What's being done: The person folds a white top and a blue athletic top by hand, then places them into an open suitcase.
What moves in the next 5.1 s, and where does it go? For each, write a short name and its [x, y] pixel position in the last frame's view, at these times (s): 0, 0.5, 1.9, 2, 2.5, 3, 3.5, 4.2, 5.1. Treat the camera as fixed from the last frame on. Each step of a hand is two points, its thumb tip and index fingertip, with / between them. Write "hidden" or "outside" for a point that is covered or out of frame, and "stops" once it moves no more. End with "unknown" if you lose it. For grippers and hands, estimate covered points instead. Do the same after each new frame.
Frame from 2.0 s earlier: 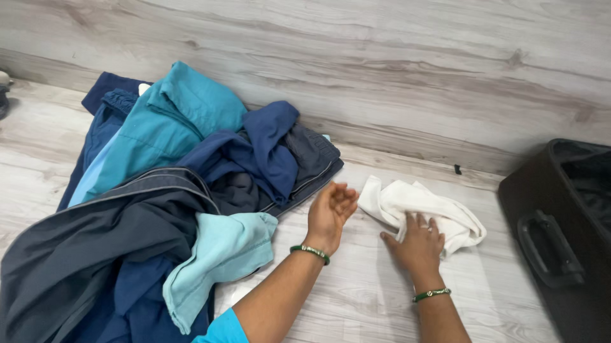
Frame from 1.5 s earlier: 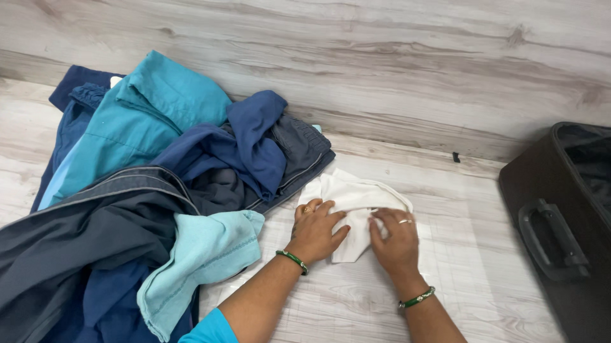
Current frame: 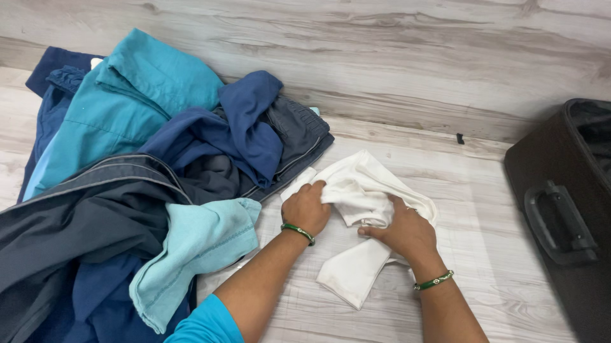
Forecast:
white long-sleeved top: [368, 208] [390, 191] [397, 226] [407, 231] [427, 227] [369, 187] [374, 187] [392, 219] [380, 206]
left hand: [323, 204]/[323, 183] [324, 186]/[322, 181] [356, 227]/[352, 190] [357, 214]/[359, 207] [353, 214]/[344, 201] [346, 227]/[344, 200] [340, 220]/[330, 212] [333, 181]/[330, 166] [316, 231]/[338, 188]
right hand: [362, 234]/[391, 201] [452, 202]/[457, 189] [424, 216]/[406, 201] [440, 211]/[422, 194] [544, 225]/[519, 190] [410, 200]/[444, 185] [440, 221]/[444, 213] [516, 207]/[503, 187] [437, 223]/[434, 214]

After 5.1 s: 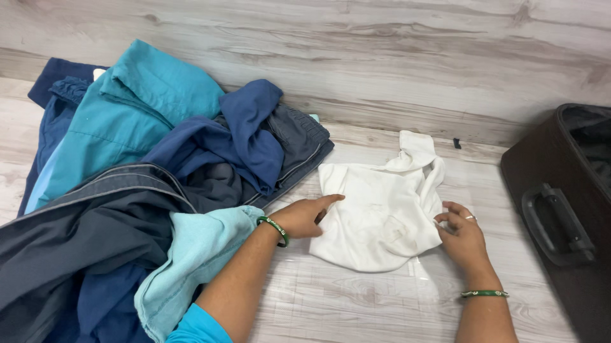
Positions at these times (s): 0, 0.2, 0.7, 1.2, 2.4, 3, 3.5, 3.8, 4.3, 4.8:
white long-sleeved top: [382, 212] [383, 193] [376, 195] [371, 221] [358, 249] [358, 257] [359, 260] [359, 261] [358, 267] [362, 268]
left hand: [319, 236]/[340, 194] [318, 184]/[315, 162] [313, 218]/[319, 164] [344, 224]/[339, 206] [309, 200]/[320, 182] [305, 212]/[318, 183] [309, 199]/[307, 195] [318, 202]/[312, 195] [326, 204]/[310, 200] [310, 199]/[315, 198]
right hand: [439, 228]/[436, 219] [455, 211]/[455, 206] [421, 241]/[421, 211] [409, 221]/[414, 214] [435, 209]/[439, 196] [441, 228]/[423, 200] [443, 217]/[456, 213] [459, 210]/[462, 207] [481, 223]/[470, 207] [435, 243]/[448, 236]

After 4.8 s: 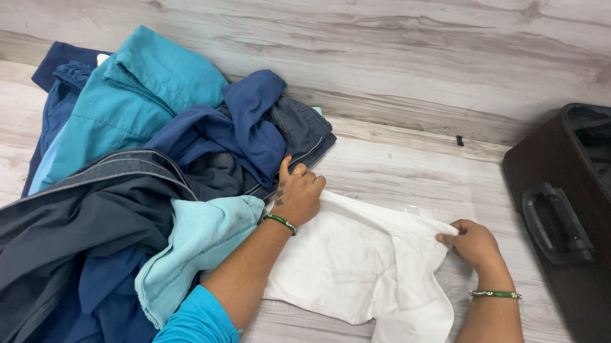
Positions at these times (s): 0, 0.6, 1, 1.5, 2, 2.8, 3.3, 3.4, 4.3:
white long-sleeved top: [363, 259] [377, 241] [381, 236] [384, 228] [387, 227] [376, 226] [380, 225] [382, 224] [376, 227]
left hand: [313, 190]/[318, 188] [310, 191]/[312, 192] [333, 203]/[330, 191] [340, 210]/[332, 184] [368, 247]/[380, 200] [344, 206]/[342, 188] [360, 233]/[350, 197] [359, 232]/[350, 197] [333, 288]/[331, 260]
right hand: [436, 237]/[449, 230] [433, 222]/[444, 223] [455, 247]/[476, 274] [477, 233]/[473, 230] [458, 222]/[448, 194] [425, 223]/[433, 217] [460, 272]/[468, 259] [471, 271]/[478, 260] [479, 245]/[471, 240]

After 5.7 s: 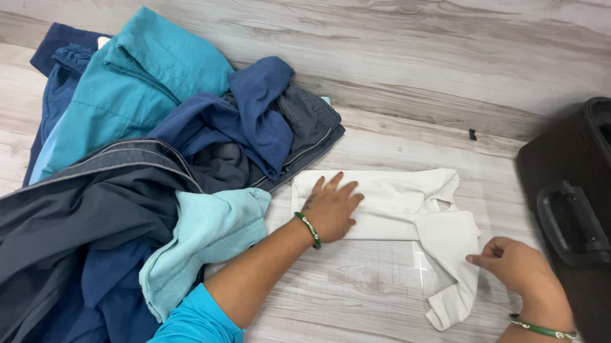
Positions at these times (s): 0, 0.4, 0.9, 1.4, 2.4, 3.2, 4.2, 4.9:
white long-sleeved top: [387, 207] [389, 205] [390, 201] [390, 202] [383, 201] [387, 204] [416, 221] [416, 221]
left hand: [350, 220]/[359, 196] [363, 235]/[362, 202] [389, 232]/[382, 201] [383, 231]/[384, 201] [351, 206]/[357, 187] [363, 216]/[354, 191] [349, 195]/[341, 167] [361, 208]/[366, 174]
right hand: [465, 259]/[487, 262] [454, 271]/[465, 269] [471, 215]/[475, 201] [413, 232]/[411, 201] [447, 224]/[453, 216] [394, 221]/[401, 196] [364, 207]/[363, 198] [381, 211]/[388, 179]

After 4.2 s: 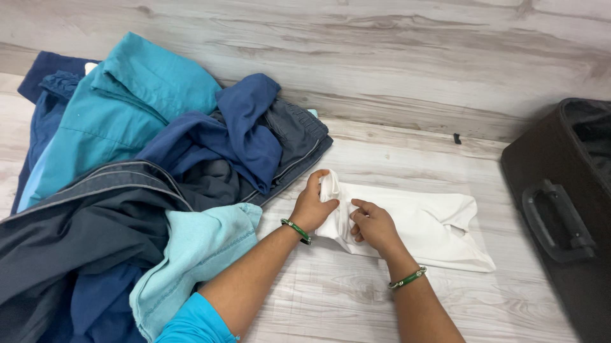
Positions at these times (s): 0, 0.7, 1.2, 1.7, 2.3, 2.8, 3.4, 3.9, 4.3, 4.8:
white long-sleeved top: [403, 222] [402, 222] [411, 225] [405, 220] [410, 224] [365, 201] [368, 197] [360, 207] [371, 201] [371, 202]
left hand: [337, 200]/[327, 173] [348, 213]/[351, 179] [359, 242]/[360, 208] [337, 210]/[333, 177] [336, 197]/[327, 180] [336, 183]/[329, 173] [368, 236]/[361, 196] [359, 248]/[363, 194] [350, 236]/[354, 193] [346, 234]/[367, 206]
right hand: [352, 212]/[351, 202] [368, 214]/[373, 183] [358, 207]/[366, 182] [343, 209]/[364, 185] [349, 222]/[362, 197] [367, 206]/[367, 178] [386, 207]/[384, 188] [366, 204]/[370, 194] [393, 201]/[395, 194] [383, 196]/[391, 175]

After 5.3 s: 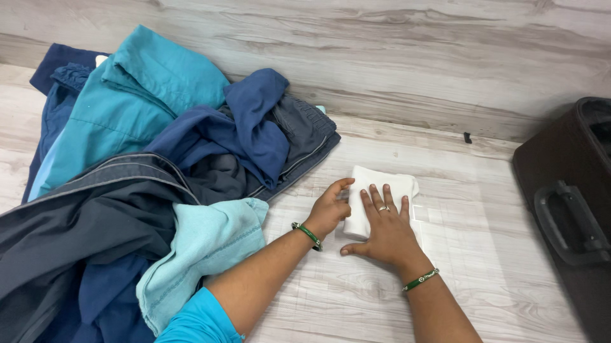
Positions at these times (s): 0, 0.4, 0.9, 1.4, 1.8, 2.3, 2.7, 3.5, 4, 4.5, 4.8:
white long-sleeved top: [379, 200] [380, 192] [378, 217] [388, 219] [391, 224] [428, 238] [539, 192] [482, 199] [610, 265] hidden hidden
light aqua garment: [200, 248] [200, 248] [200, 248] [200, 248] [200, 248] [200, 248] [200, 248] [200, 248] [200, 248] [200, 248] [284, 224]
left hand: [350, 210]/[356, 181] [344, 208]/[344, 172] [362, 213]/[348, 180] [359, 201]/[367, 191] [364, 230]/[369, 202] [394, 243]/[408, 226] [475, 194]/[485, 170] [461, 177]/[468, 175] [357, 211]/[361, 207] [295, 204]/[291, 195] [375, 194]/[369, 187]
right hand: [342, 248]/[365, 190] [375, 210]/[375, 185] [399, 198]/[395, 197] [414, 225]/[430, 200] [405, 233]/[410, 208] [435, 262]/[444, 236] [543, 215]/[567, 193] [483, 218]/[496, 218] [421, 233]/[425, 229] [352, 232]/[355, 228] [343, 257]/[347, 230]

